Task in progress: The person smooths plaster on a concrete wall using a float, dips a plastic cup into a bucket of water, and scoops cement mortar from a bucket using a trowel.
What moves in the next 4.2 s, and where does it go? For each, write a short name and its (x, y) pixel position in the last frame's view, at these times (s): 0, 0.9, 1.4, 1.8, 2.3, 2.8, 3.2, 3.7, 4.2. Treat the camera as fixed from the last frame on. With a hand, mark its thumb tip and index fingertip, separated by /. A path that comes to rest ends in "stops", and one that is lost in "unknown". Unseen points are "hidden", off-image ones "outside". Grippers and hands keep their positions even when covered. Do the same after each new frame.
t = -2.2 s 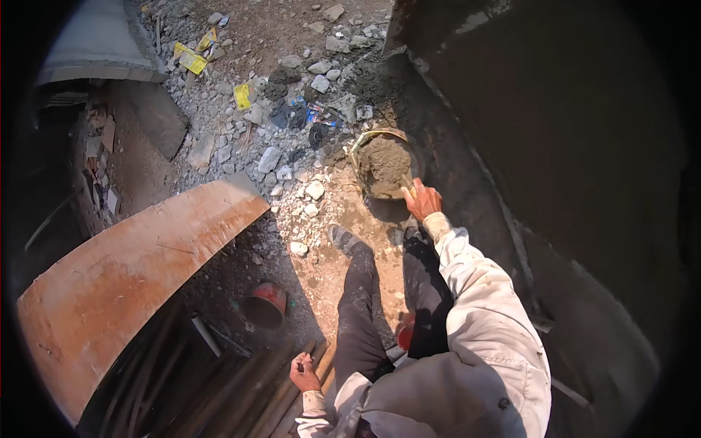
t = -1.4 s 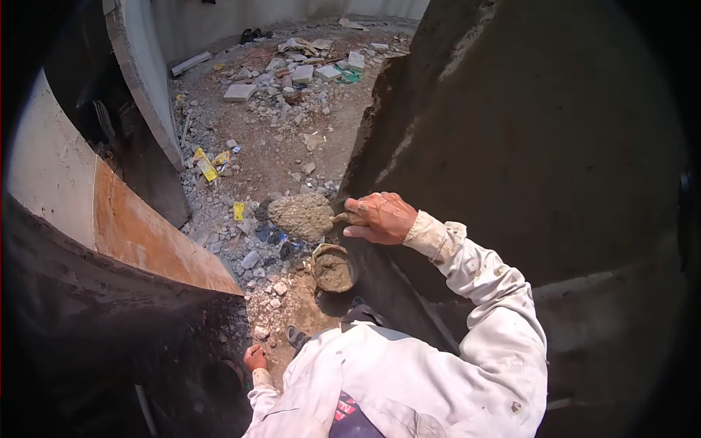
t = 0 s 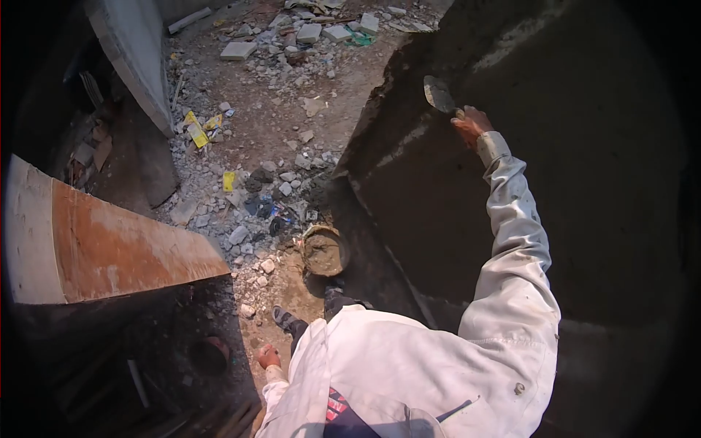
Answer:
metal trowel with wooden handle: (442, 99) (436, 106) (335, 250) (327, 254) (306, 198) (181, 90) (330, 166) (329, 251) (322, 236)
left hand: (273, 348)/(270, 344) (273, 367)/(272, 363) (278, 402)/(275, 403) (265, 403)/(262, 404) (235, 349)/(234, 345) (222, 344)/(220, 342) (232, 353)/(230, 349) (249, 384)/(248, 385) (232, 379)/(231, 378)
right hand: (455, 120)/(463, 122) (442, 137)/(446, 142) (338, 260)/(340, 257) (329, 264)/(335, 262) (326, 221)/(336, 207) (267, 92)/(294, 82) (324, 188)/(318, 196) (337, 256)/(338, 253) (325, 247)/(332, 246)

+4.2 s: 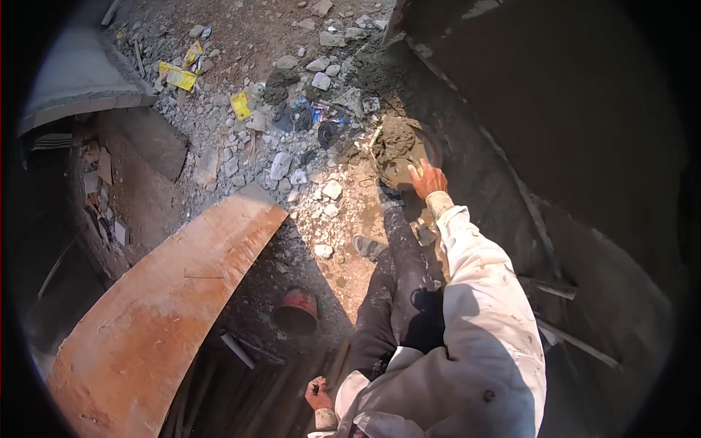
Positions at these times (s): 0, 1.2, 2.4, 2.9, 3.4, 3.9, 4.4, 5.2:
metal trowel with wooden handle: (403, 149) hidden (410, 150) hidden hidden (482, 222) (427, 178) (409, 154)
left hand: (325, 382)/(323, 382) (304, 349)/(305, 345) (329, 386)/(327, 385) (300, 366)/(292, 360) (294, 350)/(291, 347) (299, 388)/(296, 382) (318, 383)/(316, 387) (304, 382)/(303, 381)

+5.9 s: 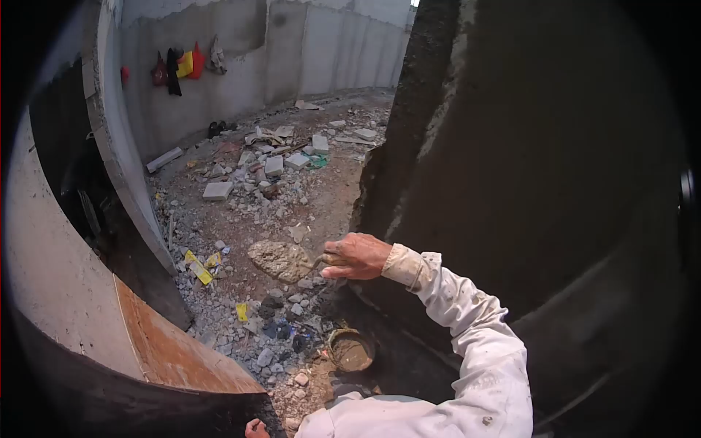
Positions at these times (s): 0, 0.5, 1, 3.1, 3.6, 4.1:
metal trowel with wooden handle: (296, 262) (364, 304) (397, 322) hidden hidden hidden

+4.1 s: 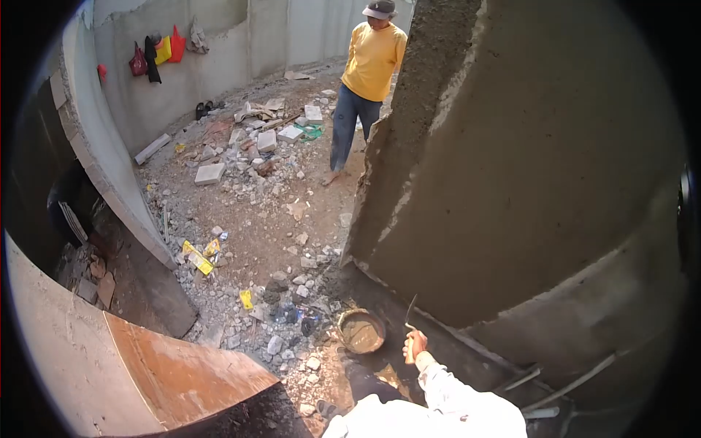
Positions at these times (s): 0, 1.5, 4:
metal trowel with wooden handle: hidden (368, 331) (428, 329)

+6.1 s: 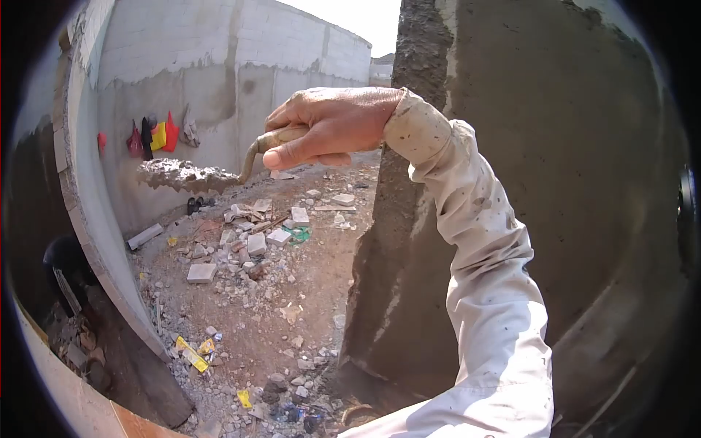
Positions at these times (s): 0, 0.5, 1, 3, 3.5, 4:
metal trowel with wooden handle: hidden hidden (379, 373) hidden hidden (398, 314)

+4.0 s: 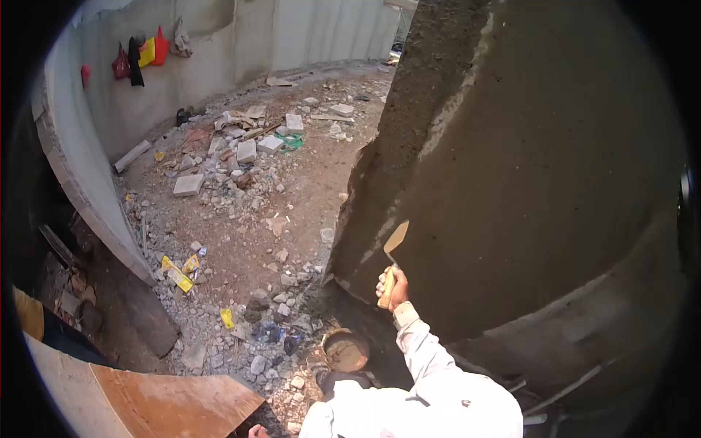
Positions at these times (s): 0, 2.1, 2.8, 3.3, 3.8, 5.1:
metal trowel with wooden handle: (394, 242) hidden hidden hidden (424, 427) outside

